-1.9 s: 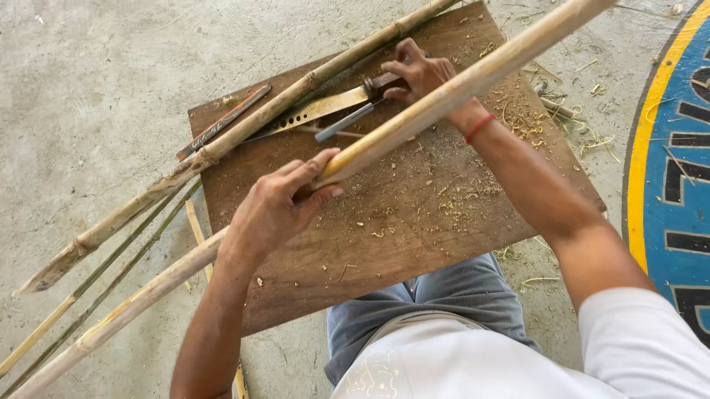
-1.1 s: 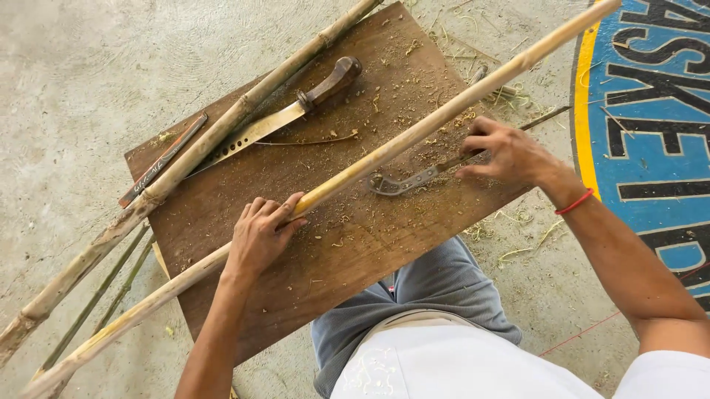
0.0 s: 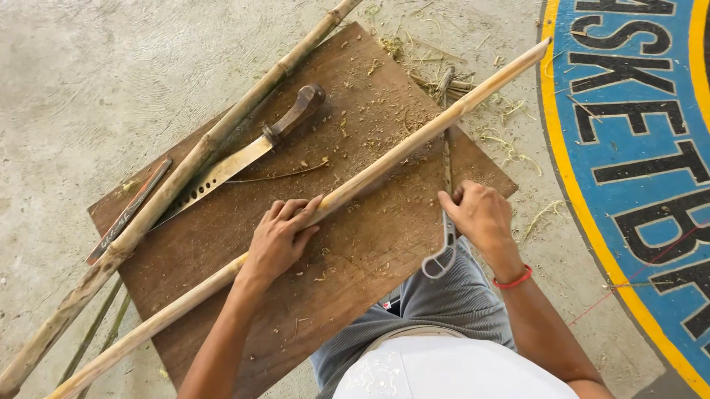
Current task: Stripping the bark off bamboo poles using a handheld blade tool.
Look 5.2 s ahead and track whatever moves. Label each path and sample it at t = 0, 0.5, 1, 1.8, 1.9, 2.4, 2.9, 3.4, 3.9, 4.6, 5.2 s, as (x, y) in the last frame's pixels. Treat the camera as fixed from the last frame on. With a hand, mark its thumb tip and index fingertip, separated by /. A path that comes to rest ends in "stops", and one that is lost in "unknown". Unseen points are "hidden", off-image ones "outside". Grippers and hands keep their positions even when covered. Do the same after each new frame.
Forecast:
pale stripped bamboo pole: (308, 219) (303, 230) (310, 234) (314, 235) (317, 236) (316, 237) (315, 238) (311, 238) (311, 241) (318, 252) (313, 257)
small hacksaw with gray handle: (448, 183) (541, 161) (489, 132) (498, 156) (485, 141) (488, 145) (482, 143) (483, 142) (481, 150) (487, 163) (475, 167)
left hand: (316, 229)/(319, 195) (445, 138)/(433, 114) (470, 142)/(455, 133) (464, 147)/(451, 133) (463, 148)/(450, 132) (466, 146)/(451, 137) (465, 147)/(451, 136) (460, 147)/(445, 139) (457, 150)/(445, 138) (455, 165)/(451, 150) (457, 168)/(447, 154)
right hand: (440, 195)/(458, 206) (536, 178)/(532, 187) (502, 157)/(503, 145) (512, 176)/(511, 172) (499, 158)/(499, 157) (501, 162)/(501, 165) (495, 157)/(497, 158) (498, 169)/(504, 166) (497, 176)/(501, 175) (509, 183)/(507, 194) (492, 178)/(495, 190)

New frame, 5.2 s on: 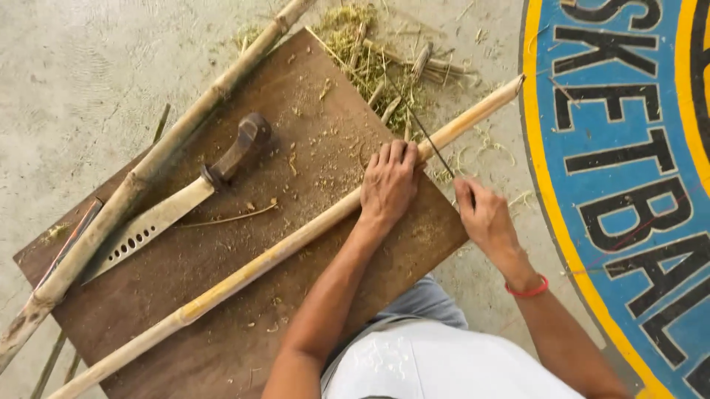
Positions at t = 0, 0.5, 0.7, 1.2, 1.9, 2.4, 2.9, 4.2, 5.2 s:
pale stripped bamboo pole: (255, 268) (258, 270) (261, 268) (263, 261) (258, 258) (256, 265) (260, 265) (263, 269) (303, 123)
small hacksaw with gray handle: (443, 161) (453, 172) (461, 172) (453, 153) (467, 167) (477, 181) (471, 178) (459, 159) outside
left hand: (422, 161)/(412, 143) (427, 161)/(414, 141) (431, 160)/(420, 142) (433, 158)/(421, 140) (432, 157)/(419, 138) (428, 158)/(415, 133) (428, 158)/(415, 132) (433, 158)/(418, 138) outside
right hand: (459, 178)/(463, 187) (471, 191)/(473, 202) (478, 198)/(481, 199) (471, 177)/(474, 193) (483, 190)/(485, 204) (494, 200)/(496, 205) (486, 195)/(488, 199) (477, 182)/(485, 198) outside

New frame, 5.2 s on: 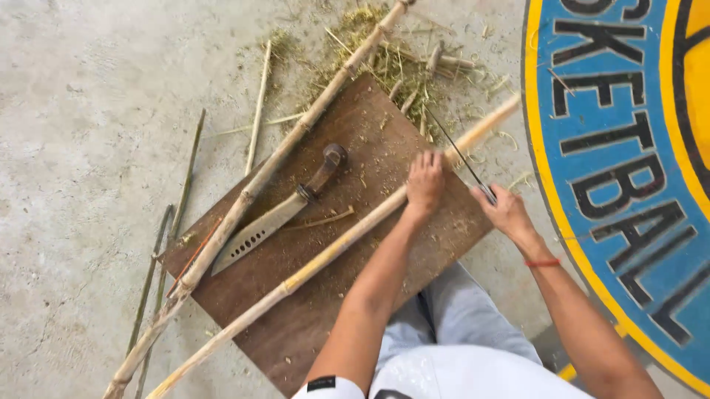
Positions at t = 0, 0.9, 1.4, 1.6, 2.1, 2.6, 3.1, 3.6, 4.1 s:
pale stripped bamboo pole: (319, 262) (281, 228) (268, 265) (266, 267) (265, 274) (268, 277) (269, 270) (267, 286) (273, 286)
small hacksaw with gray handle: (473, 174) (441, 181) (428, 234) (438, 234) (444, 244) (452, 247) (422, 222) stops
left hand: (433, 164)/(437, 149) (402, 156)/(397, 160) (384, 183)/(379, 191) (385, 185)/(381, 195) (387, 189)/(385, 200) (390, 188)/(388, 197) (389, 223)/(370, 210) (357, 238)/(356, 226) (389, 187)/(378, 197)
right hand: (476, 190)/(488, 196) (449, 194)/(454, 202) (439, 234)/(446, 244) (451, 249)/(459, 261) (457, 259)/(463, 272) (463, 262)/(470, 275) (433, 236)/(439, 246) (431, 235)/(439, 246) (433, 231)/(441, 240)

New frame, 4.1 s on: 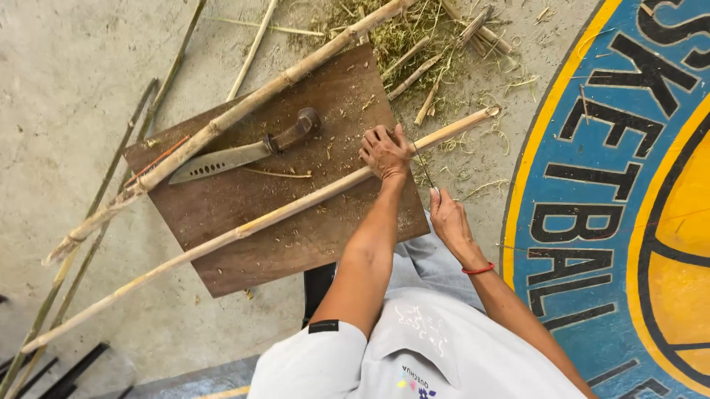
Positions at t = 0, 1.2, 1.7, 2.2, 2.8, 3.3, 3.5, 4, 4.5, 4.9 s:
pale stripped bamboo pole: (275, 216) (275, 222) (275, 226) (276, 226) (272, 228) (271, 228) (273, 230) (276, 226) stops
small hacksaw with gray handle: (427, 174) (423, 168) (424, 178) (421, 172) (423, 175) (421, 173) (418, 173) (442, 198) (435, 188) (428, 174)
left hand: (399, 126)/(386, 135) (398, 136)/(395, 142) (394, 139)/(395, 146) (393, 136)/(393, 145) (393, 139)/(391, 144) (394, 137)/(390, 143) (402, 162)/(390, 152) (394, 170)/(383, 157) stops
right hand: (432, 191)/(438, 198) (430, 181)/(435, 190) (428, 189)/(434, 196) (425, 184)/(430, 191) (426, 195)/(428, 190) (418, 180)/(425, 183) (419, 180)/(428, 185) (444, 207)/(451, 217) (441, 200)/(447, 205) (431, 182)/(437, 190)

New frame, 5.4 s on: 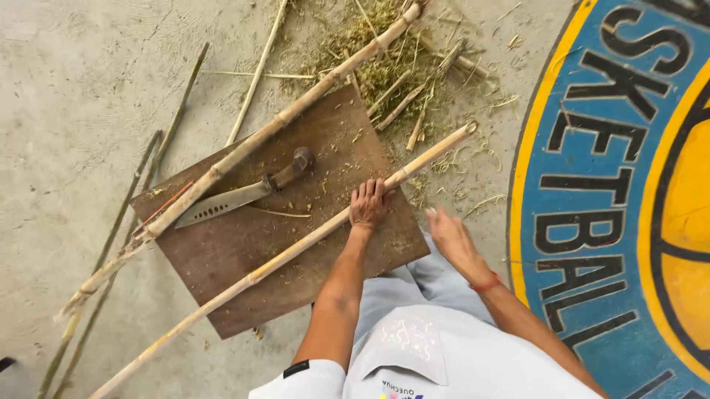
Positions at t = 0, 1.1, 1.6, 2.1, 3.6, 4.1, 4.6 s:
small hacksaw with gray handle: (426, 203) (444, 216) (444, 221) (419, 189) (434, 208) (445, 220) (452, 230)
left hand: (393, 190)/(380, 181) (393, 185)/(389, 168) (395, 189)/(390, 173) (389, 185)/(386, 166) (390, 165)/(384, 171) stops
right hand: (431, 212)/(437, 219) (449, 235)/(458, 242) (451, 234)/(458, 243) (418, 194)/(430, 199) (441, 222)/(450, 229) (453, 235)/(458, 240) (459, 241)/(465, 250)

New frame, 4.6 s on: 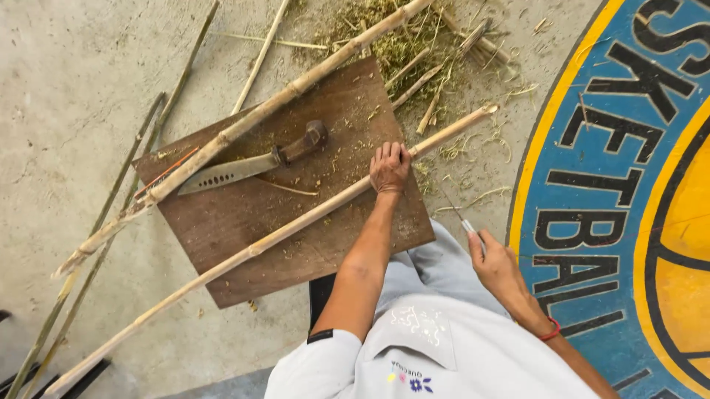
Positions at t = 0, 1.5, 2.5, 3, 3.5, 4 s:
small hacksaw with gray handle: (461, 218) (451, 213) (431, 187) (422, 172) stops
right hand: (468, 230)/(472, 240) (460, 226)/(464, 230) (435, 196)/(440, 202) (426, 181)/(432, 188) (424, 185)/(430, 192) (429, 190)/(433, 195)

